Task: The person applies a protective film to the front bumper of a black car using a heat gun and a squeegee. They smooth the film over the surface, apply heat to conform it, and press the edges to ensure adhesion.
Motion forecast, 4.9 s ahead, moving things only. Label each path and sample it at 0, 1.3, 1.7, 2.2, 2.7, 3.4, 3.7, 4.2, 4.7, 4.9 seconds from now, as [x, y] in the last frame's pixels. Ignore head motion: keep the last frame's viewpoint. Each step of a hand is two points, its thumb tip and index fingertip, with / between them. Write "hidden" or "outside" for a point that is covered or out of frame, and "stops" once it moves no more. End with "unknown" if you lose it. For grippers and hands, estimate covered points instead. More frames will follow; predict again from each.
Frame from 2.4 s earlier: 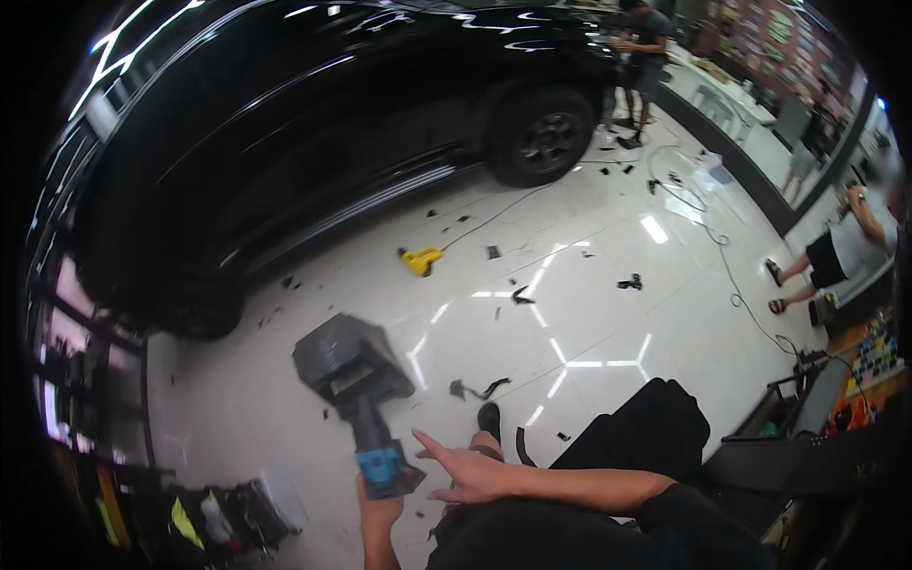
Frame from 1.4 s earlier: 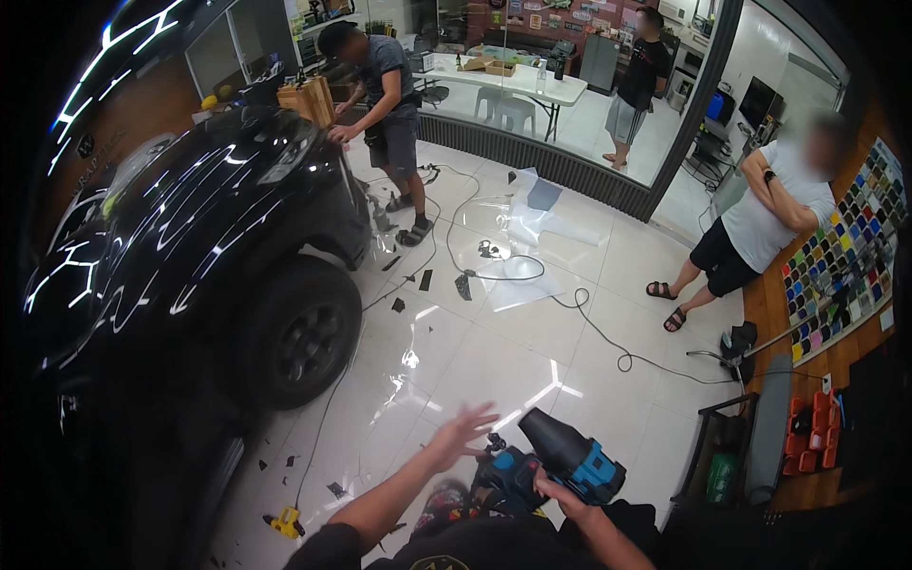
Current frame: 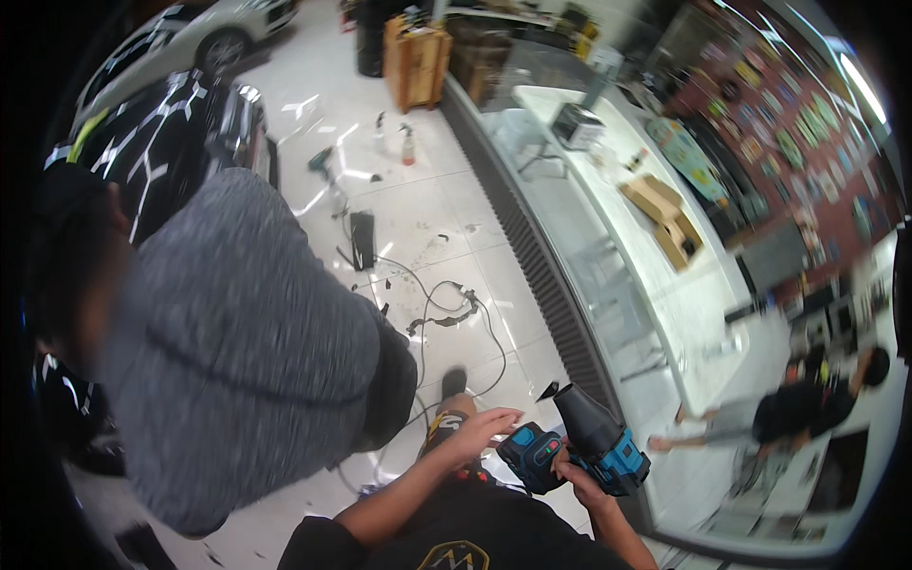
blue and black cordless air blower: [607, 453] [318, 87] [232, 112] [231, 105] [234, 84] [236, 76] [231, 73] [229, 72] [224, 68] [226, 65]
left hand: [512, 418]/[521, 416] [322, 172]/[304, 179] [234, 141]/[210, 134] [226, 128]/[204, 124] [226, 118]/[204, 119] [228, 117]/[205, 118] unknown
right hand: [559, 467]/[561, 467] [327, 94]/[307, 80] [244, 117]/[226, 102] [243, 108]/[227, 94] [246, 86]/[229, 78] [247, 78]/[231, 71] [242, 75]/[227, 69] [239, 74]/[225, 67] [234, 70]/[221, 64] [234, 67]/[222, 59]

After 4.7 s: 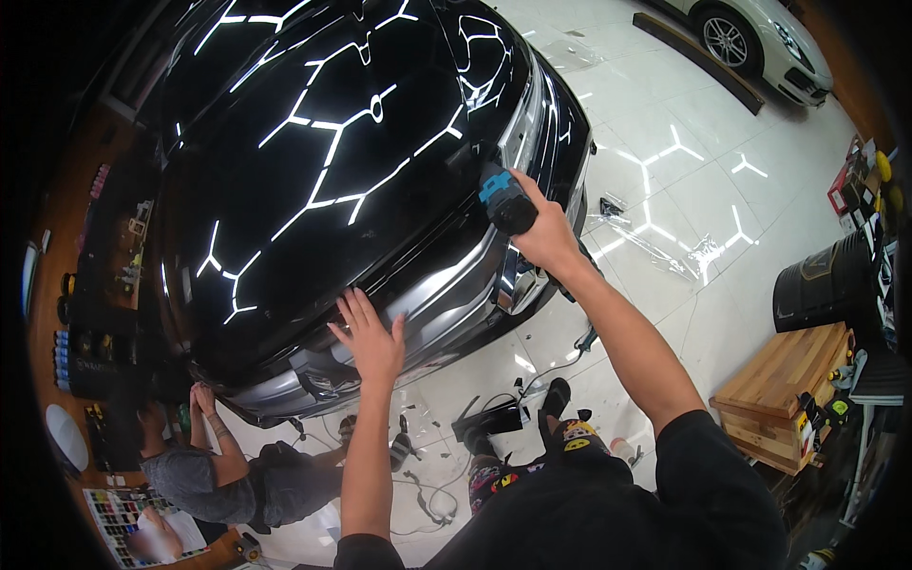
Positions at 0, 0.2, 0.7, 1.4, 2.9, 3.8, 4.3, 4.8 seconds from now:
blue and black cordless air blower: [503, 195] [516, 187] [470, 280] [452, 276] [491, 244] [403, 328] [374, 346] [306, 388]
right hand: [512, 224]/[515, 169] [524, 213]/[530, 158] [485, 304]/[480, 240] [460, 306]/[464, 244] [488, 276]/[489, 228] [398, 366]/[408, 320] [373, 374]/[378, 335] [320, 408]/[300, 365]

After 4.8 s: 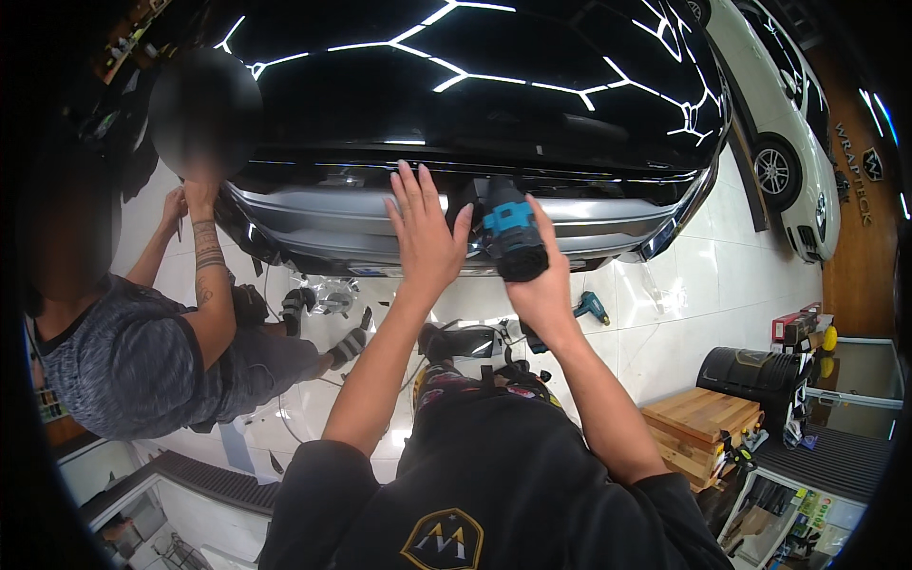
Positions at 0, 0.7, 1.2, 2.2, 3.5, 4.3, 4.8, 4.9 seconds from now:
blue and black cordless air blower: [509, 227] [497, 216] [485, 223] [353, 202] [245, 191] [210, 181] [256, 195] [272, 199]
left hand: [466, 208]/[420, 169] [450, 203]/[403, 167] [443, 204]/[396, 165] [372, 201]/[310, 173] [233, 161]/[213, 155] [257, 189]/[235, 183] [291, 184]/[255, 166] [314, 187]/[273, 162]
right hand: [507, 260]/[533, 195] [497, 254]/[520, 190] [484, 258]/[505, 193] [373, 241]/[373, 168] [264, 217]/[259, 157] [227, 209]/[224, 148] [271, 225]/[275, 159] [289, 231]/[292, 163]

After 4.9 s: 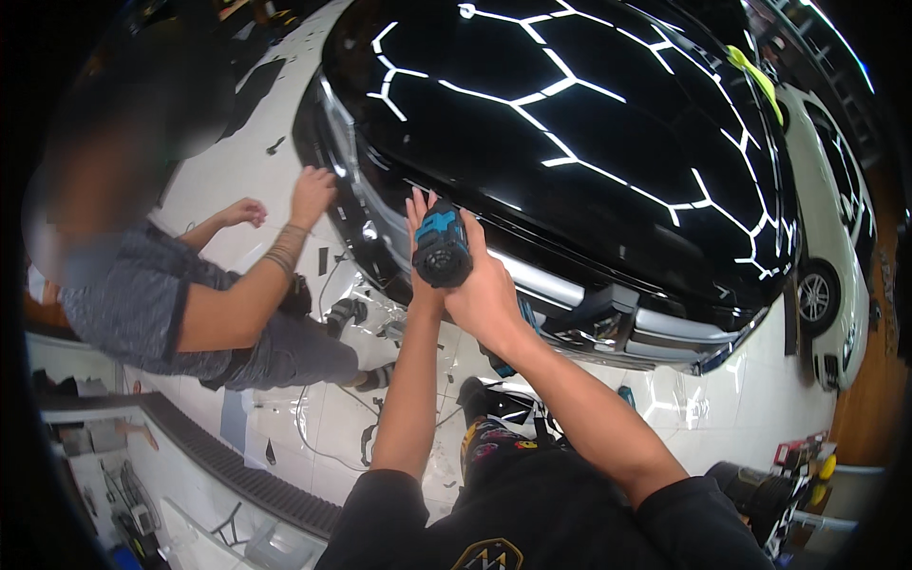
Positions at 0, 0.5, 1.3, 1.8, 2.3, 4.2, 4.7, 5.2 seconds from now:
blue and black cordless air blower: [440, 239] [572, 301] [675, 335] [688, 340] [737, 349] [618, 339] [649, 333] [707, 345]
left hand: [463, 236]/[433, 195] [534, 288]/[530, 240] [612, 326]/[607, 283] [605, 319]/[580, 279] [600, 315]/[579, 277] [605, 335]/[609, 284] [604, 332]/[619, 288] [615, 331]/[612, 287]
right hand: [449, 278]/[471, 214] [562, 338]/[597, 283] [655, 352]/[688, 326] [674, 365]/[703, 333] [722, 352]/[744, 341] [610, 370]/[648, 319] [635, 363]/[677, 326] [695, 367]/[728, 343]

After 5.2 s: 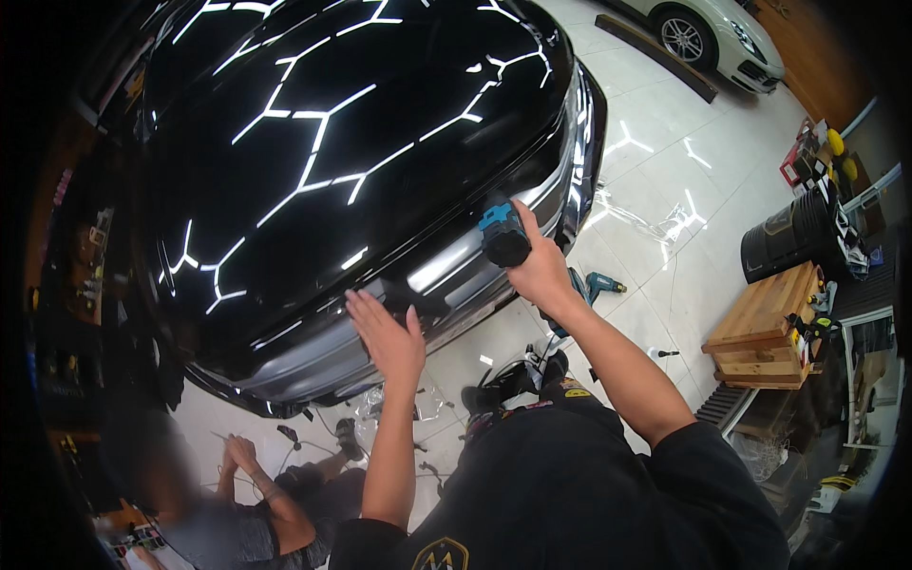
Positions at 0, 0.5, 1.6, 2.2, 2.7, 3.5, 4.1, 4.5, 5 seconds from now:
blue and black cordless air blower: [500, 228] [557, 167] [669, 376] [637, 452] [620, 436] [634, 428] [646, 421] stops
left hand: [413, 309]/[364, 291] [404, 307]/[353, 300] [387, 308]/[338, 298] [582, 446]/[579, 421] [526, 451]/[508, 434] [536, 414]/[523, 419] [659, 317]/[646, 317] [600, 317]/[587, 314] [623, 311]/[614, 309]
right hand: [513, 257]/[523, 200] [574, 197]/[574, 145] [650, 393]/[660, 373] [642, 449]/[641, 444] [621, 447]/[621, 444] [663, 397]/[665, 394] [800, 354]/[798, 358] [790, 355]/[790, 356] [737, 393]/[738, 394]

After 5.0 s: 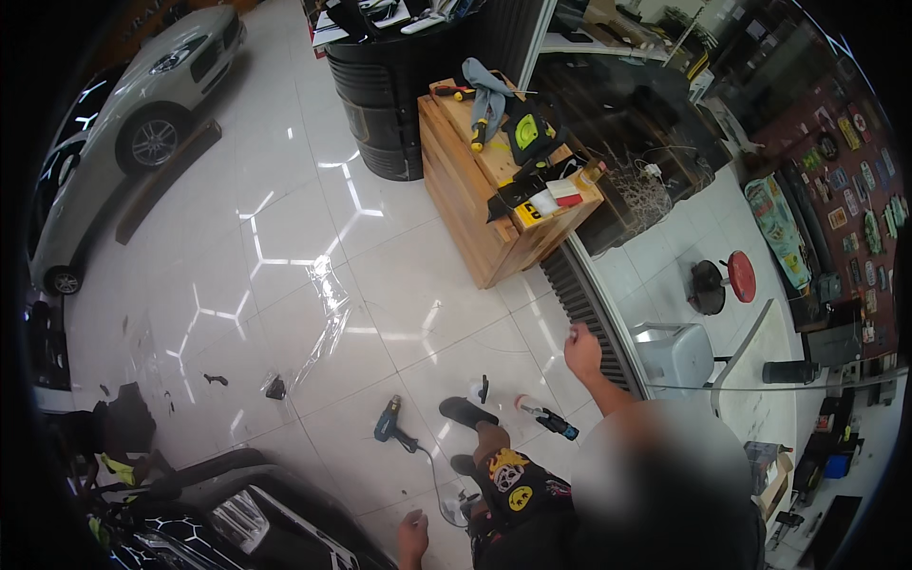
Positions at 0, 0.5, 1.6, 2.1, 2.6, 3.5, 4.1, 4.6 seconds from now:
left hand: [425, 517]/[420, 513] [421, 561]/[416, 557] [440, 541]/[439, 544] [476, 528]/[478, 531] [487, 543]/[489, 543] [484, 529]/[486, 529] [514, 509]/[513, 510] [519, 521]/[518, 521]
right hand: [571, 340]/[573, 332] [557, 417]/[559, 417] [559, 196]/[572, 187] [579, 180]/[579, 173] [556, 182]/[564, 173] [530, 214]/[532, 199] [442, 423]/[443, 419] [387, 440]/[390, 440]

